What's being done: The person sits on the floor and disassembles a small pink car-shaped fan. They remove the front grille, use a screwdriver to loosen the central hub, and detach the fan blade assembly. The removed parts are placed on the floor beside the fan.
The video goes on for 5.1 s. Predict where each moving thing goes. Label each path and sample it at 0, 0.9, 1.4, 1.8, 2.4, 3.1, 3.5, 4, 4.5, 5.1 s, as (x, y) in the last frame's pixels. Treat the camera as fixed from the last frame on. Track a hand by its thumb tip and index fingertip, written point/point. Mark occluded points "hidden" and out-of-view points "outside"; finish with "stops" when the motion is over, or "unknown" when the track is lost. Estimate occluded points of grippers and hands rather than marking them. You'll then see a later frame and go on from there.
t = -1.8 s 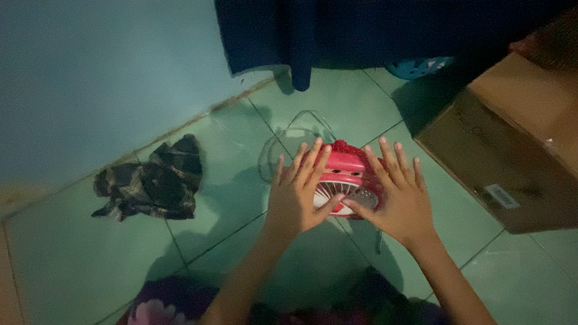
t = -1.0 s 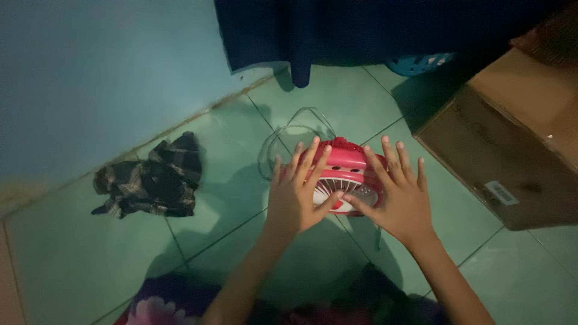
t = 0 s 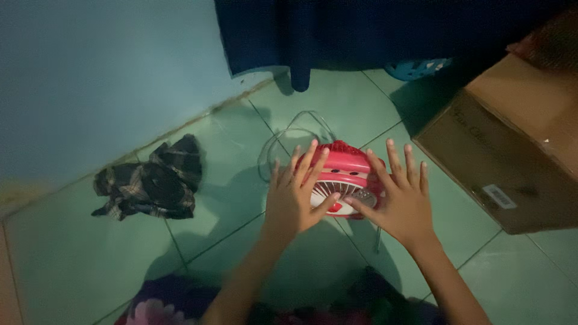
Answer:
pink car-shaped fan: (341, 178) (341, 178) (341, 178) (337, 178) (337, 179) (337, 200) (336, 199) (334, 205) (330, 208) (321, 201)
left hand: (339, 195)/(323, 151) (341, 201)/(331, 158) (320, 193)/(302, 152) (302, 182)/(286, 162) (311, 194)/(281, 174) (311, 223)/(286, 204) (309, 217)/(286, 199) (305, 219)/(279, 201) (302, 230)/(292, 239) (277, 180)/(270, 195)
right hand: (346, 208)/(368, 154) (345, 209)/(364, 156) (373, 189)/(396, 151) (373, 190)/(382, 181) (370, 194)/(387, 183) (393, 205)/(391, 196) (392, 203)/(393, 193) (388, 207)/(397, 197) (346, 191)/(361, 161) (340, 196)/(349, 190)

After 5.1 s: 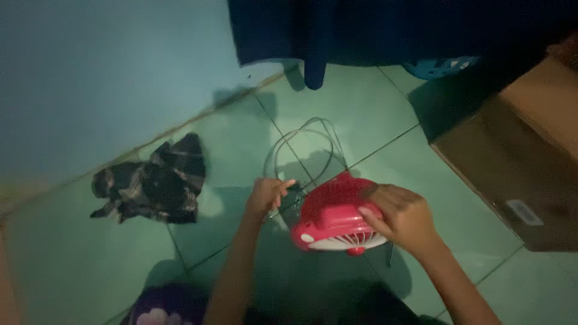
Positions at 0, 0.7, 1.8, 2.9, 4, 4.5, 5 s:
pink car-shaped fan: (343, 218) (344, 207) (362, 210) (334, 220) (336, 205) stops
grey fan power cord: (302, 129) (301, 119) (291, 121) (291, 121) (289, 118) (287, 116) (322, 122)
left hand: (290, 182)/(282, 197) (266, 153)/(265, 151) (368, 215)/(352, 179) (252, 181)/(242, 188) (258, 130)/(264, 133) (207, 93)/(198, 76) (292, 127)/(295, 128)
right hand: (360, 208)/(369, 201) (353, 219)/(360, 190) (379, 227)/(385, 196) (348, 202)/(357, 208) (334, 143)/(337, 143) (329, 134)/(326, 138) (366, 131)/(357, 140)

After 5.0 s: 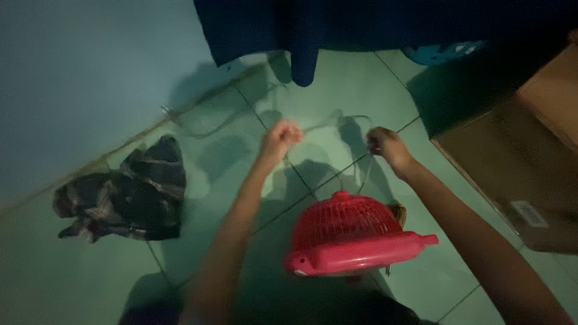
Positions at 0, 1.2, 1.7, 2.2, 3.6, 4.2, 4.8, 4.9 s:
grey fan power cord: (327, 124) (317, 131) (299, 137) (301, 149) (338, 85) (320, 107) (369, 88) (364, 102)
left hand: (293, 128)/(297, 129) (263, 107)/(280, 116) (216, 106)/(224, 106) (227, 71)/(236, 67) (232, 135)/(241, 131) (224, 117)/(226, 121) (220, 111)/(213, 97) (238, 119)/(228, 98)
right hand: (376, 129)/(366, 139) (297, 158)/(291, 145) (340, 147)/(339, 138) (344, 144)/(343, 140) (369, 102)/(364, 93) (369, 130)/(368, 112) (439, 212)/(440, 188) (435, 232)/(430, 201)

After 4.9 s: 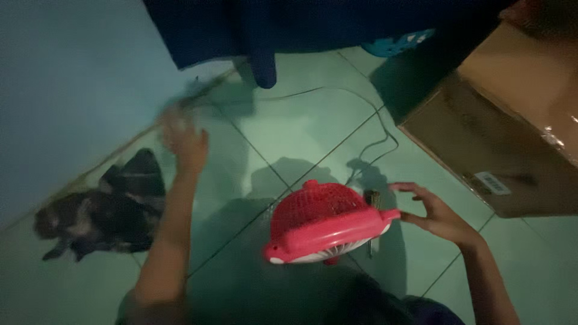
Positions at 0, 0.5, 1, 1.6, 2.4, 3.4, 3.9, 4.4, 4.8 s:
pink car-shaped fan: (322, 225) (328, 231) (328, 242) (307, 234) (307, 225) stops
grey fan power cord: (323, 88) (323, 88) (323, 88) (323, 88) (305, 109) (303, 106) (314, 97) (321, 107) (321, 107)
left hand: (205, 130)/(192, 110) (290, 257)/(277, 231) (279, 249)/(263, 226) (261, 213)/(262, 226) (186, 157)/(178, 157) (179, 158)/(185, 157) (184, 146)/(185, 146) (229, 177)/(229, 171) (252, 229)/(250, 235)
right hand: (398, 216)/(390, 188) (388, 228)/(386, 208) (379, 224)/(383, 206) (347, 198)/(359, 198) (377, 161)/(382, 154) (386, 148)/(383, 150) (388, 134)/(395, 133) (361, 162)/(367, 189) (319, 211)/(333, 209)

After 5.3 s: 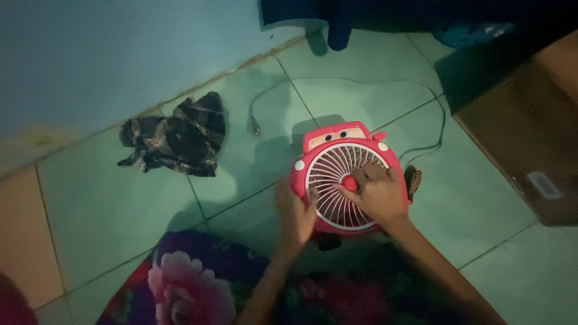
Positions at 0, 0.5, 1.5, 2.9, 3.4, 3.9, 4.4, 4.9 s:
left hand: (316, 190)/(293, 177) (304, 179)/(288, 166) (298, 168)/(290, 153) (301, 177)/(287, 162) (311, 206)/(294, 195) (326, 215)/(315, 227) (323, 205)/(302, 201) (300, 185)/(290, 172)
right hand: (339, 189)/(357, 177) (335, 183)/(352, 175) (331, 186)/(348, 175) (334, 178)/(352, 182) (336, 187)/(356, 184) (342, 174)/(355, 174) (340, 172)/(354, 168) (337, 195)/(350, 178)

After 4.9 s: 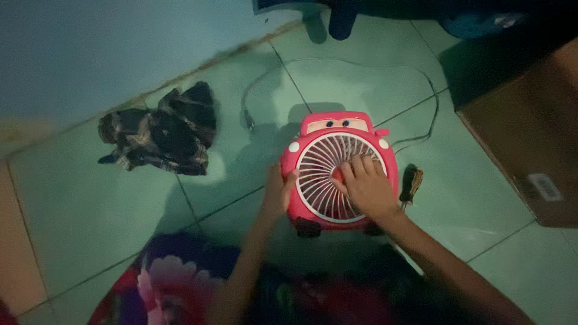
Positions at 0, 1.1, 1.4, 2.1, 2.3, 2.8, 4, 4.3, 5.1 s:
right hand: (333, 182)/(346, 164) (340, 185)/(339, 161) (329, 185)/(339, 160) (333, 184)/(333, 163) (337, 182)/(349, 157) (337, 178)/(349, 158) (335, 178)/(337, 160) (331, 179)/(337, 158) (337, 186)/(333, 158)

